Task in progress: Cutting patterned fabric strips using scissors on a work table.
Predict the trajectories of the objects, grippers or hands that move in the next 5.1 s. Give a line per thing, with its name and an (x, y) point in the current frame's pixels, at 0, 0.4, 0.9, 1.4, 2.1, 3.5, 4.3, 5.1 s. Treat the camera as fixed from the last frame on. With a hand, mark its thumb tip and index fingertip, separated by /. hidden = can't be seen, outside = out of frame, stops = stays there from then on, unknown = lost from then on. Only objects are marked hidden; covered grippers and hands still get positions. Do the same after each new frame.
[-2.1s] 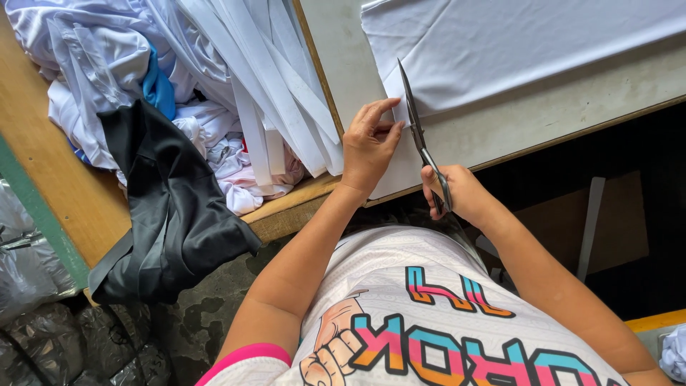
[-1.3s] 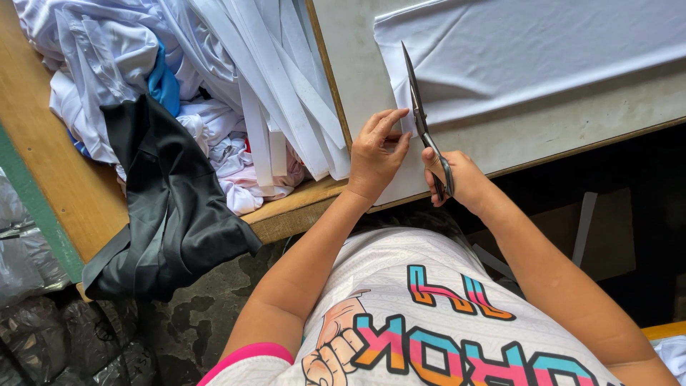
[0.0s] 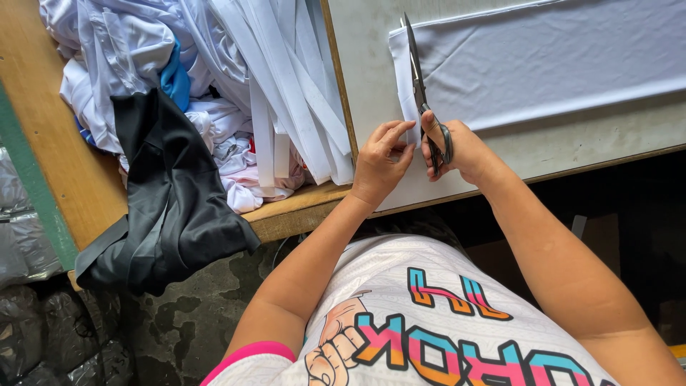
black-handled metal scissors: (420, 94) (436, 100) (575, 152) outside outside outside (616, 62) (485, 113)
narrow white fabric strip: (405, 84) (400, 125) hidden hidden hidden hidden hidden hidden
left hand: (412, 145)/(413, 122) (396, 187)/(399, 169) (446, 166)/(450, 131) (471, 139)/(467, 112) (564, 90)/(566, 62) outside outside outside
right hand: (422, 108)/(426, 158) (449, 118)/(449, 165) (578, 189)/(540, 213) outside outside outside (558, 130)/(562, 125) (469, 167)/(474, 162)

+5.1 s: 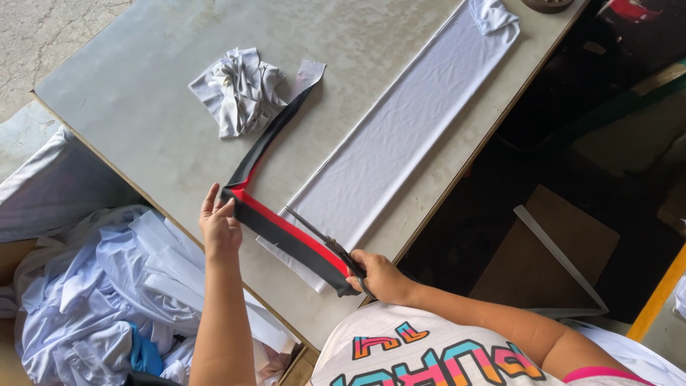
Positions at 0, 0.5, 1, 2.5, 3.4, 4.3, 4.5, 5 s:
black-handled metal scissors: (330, 243) (337, 251) (339, 255) (324, 248) (322, 247) (364, 253) stops
black, red and white patterned fabric strip: (235, 190) (216, 195) (229, 210) (214, 202) (213, 204) (212, 213) stops
left hand: (233, 200)/(215, 186) (222, 203)/(204, 188) (243, 221)/(247, 211) (254, 210)/(238, 194) (259, 233)/(235, 221) (332, 274)/(294, 245) stops
right hand: (349, 282)/(350, 276) (350, 288)/(353, 282) (352, 291)/(356, 285) (336, 283)/(344, 278) (332, 282)/(343, 273) (364, 293)/(378, 293) stops

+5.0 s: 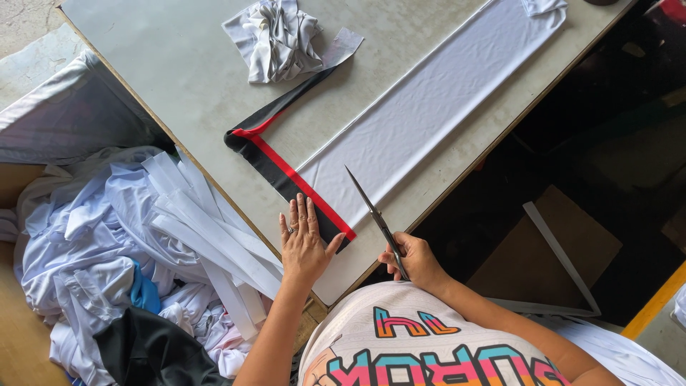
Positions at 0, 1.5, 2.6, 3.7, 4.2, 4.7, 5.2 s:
black-handled metal scissors: (377, 217) (377, 214) (400, 259) (379, 256) (366, 243) (361, 241) (353, 235)
right hand: (376, 256)/(387, 258) (378, 255)/(387, 257) (416, 291)/(429, 300) (387, 279)/(406, 297) (374, 264)/(395, 286) (364, 262)/(389, 281) (355, 255)/(380, 273)

